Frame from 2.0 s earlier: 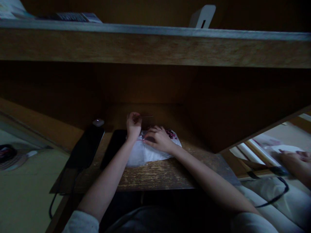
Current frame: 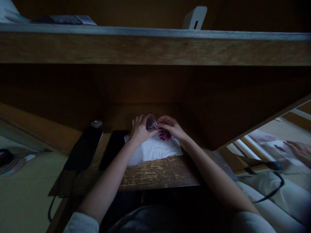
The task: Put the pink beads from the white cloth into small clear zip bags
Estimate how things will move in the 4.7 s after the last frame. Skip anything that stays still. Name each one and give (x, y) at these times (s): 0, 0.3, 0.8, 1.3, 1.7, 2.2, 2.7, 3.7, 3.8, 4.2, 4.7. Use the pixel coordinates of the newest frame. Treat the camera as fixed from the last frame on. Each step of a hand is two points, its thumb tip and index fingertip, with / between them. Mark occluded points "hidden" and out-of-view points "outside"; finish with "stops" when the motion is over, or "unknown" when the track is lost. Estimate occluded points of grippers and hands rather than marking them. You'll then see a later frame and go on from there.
small clear zip bag: (152, 123) (152, 125) stops
left hand: (157, 130)/(152, 116) (157, 131)/(154, 118) (158, 133)/(156, 120) (161, 136)/(158, 120) (161, 136)/(158, 121) (160, 134)/(157, 123) stops
right hand: (159, 125)/(158, 123) (157, 127)/(154, 125) (156, 131)/(153, 126) (161, 126)/(155, 126) (158, 130)/(154, 126) (162, 125)/(161, 125) (159, 133)/(159, 131) (161, 131)/(160, 130) (161, 133)/(160, 131) (160, 133)/(160, 132) (161, 123)/(159, 124)

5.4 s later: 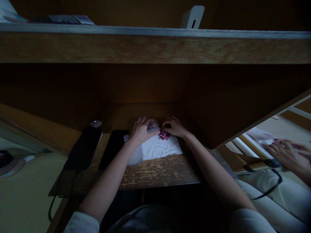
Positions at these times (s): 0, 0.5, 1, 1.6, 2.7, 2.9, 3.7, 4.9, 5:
right hand: (163, 129)/(162, 129) (161, 123)/(160, 124) (163, 129)/(162, 128) (164, 127)/(162, 128) (164, 130)/(163, 130) (163, 130)/(163, 130) (161, 124)/(160, 124) (161, 127)/(161, 126) (162, 124)/(162, 124)

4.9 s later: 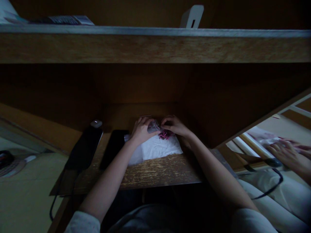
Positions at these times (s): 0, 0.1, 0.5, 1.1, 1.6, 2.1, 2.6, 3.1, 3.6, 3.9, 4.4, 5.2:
small clear zip bag: (153, 126) (153, 126) (153, 126) (152, 124) (154, 123) (154, 127) (153, 130) (153, 132) (154, 128) (151, 122) (155, 118) (150, 122)
left hand: (159, 132)/(156, 121) (159, 132)/(156, 121) (159, 132)/(155, 120) (159, 127)/(157, 118) (149, 118)/(151, 119) (152, 120)/(151, 121) (155, 124)/(154, 124) (155, 124)/(154, 125) (154, 120)/(153, 122) (149, 116)/(150, 118) (145, 115)/(146, 114) (139, 135)/(138, 131)
right hand: (161, 127)/(161, 126) (162, 123)/(162, 124) (159, 124)/(157, 124) (160, 124)/(158, 123) (161, 120)/(160, 117) (160, 122)/(161, 125) (158, 123)/(159, 126) (157, 124)/(157, 128) (160, 121)/(161, 125) (156, 126)/(156, 127) (161, 121)/(160, 122) (159, 126)/(158, 123)

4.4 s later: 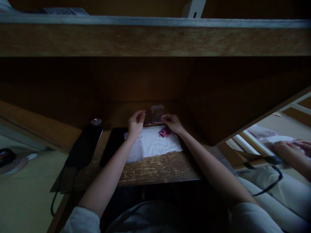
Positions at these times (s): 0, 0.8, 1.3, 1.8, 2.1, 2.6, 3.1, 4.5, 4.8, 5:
small clear zip bag: (135, 150) (135, 150) (133, 149) (133, 148) (133, 147) (150, 126) (152, 127) stops
left hand: (145, 113)/(146, 112) (139, 133)/(137, 129) (134, 138)/(134, 139) (131, 136)/(133, 138) (131, 133)/(132, 135) (152, 117)/(151, 111) (156, 122)/(161, 119) (156, 132)/(157, 115) (154, 132)/(156, 115) (157, 135)/(156, 117)
right hand: (161, 119)/(160, 120) (158, 124)/(158, 121) (160, 122)/(160, 120) (154, 127)/(150, 125) (153, 127)/(149, 124) (153, 122)/(150, 122) (153, 123)/(151, 123) (156, 125)/(155, 126) stops

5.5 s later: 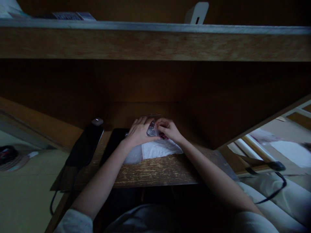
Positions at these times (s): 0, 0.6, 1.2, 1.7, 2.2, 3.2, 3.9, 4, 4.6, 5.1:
right hand: (156, 127)/(155, 127) (156, 128)/(151, 125) (166, 132)/(165, 131) (166, 136)/(165, 135) (157, 130)/(155, 130) (159, 130)/(158, 130) (162, 136)/(159, 136) (162, 136)/(159, 137) (159, 130)/(158, 130) (162, 138)/(159, 137)

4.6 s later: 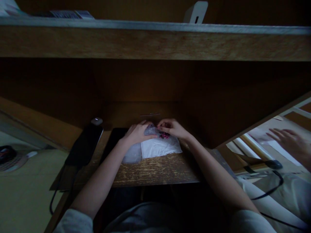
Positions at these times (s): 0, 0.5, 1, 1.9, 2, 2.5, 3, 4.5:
right hand: (158, 129)/(157, 129) (161, 137)/(159, 136) (162, 139)/(159, 139) (162, 128)/(160, 128) (164, 129)/(162, 130) (164, 132)/(163, 133) (162, 128)/(161, 129) (157, 129)/(153, 127)

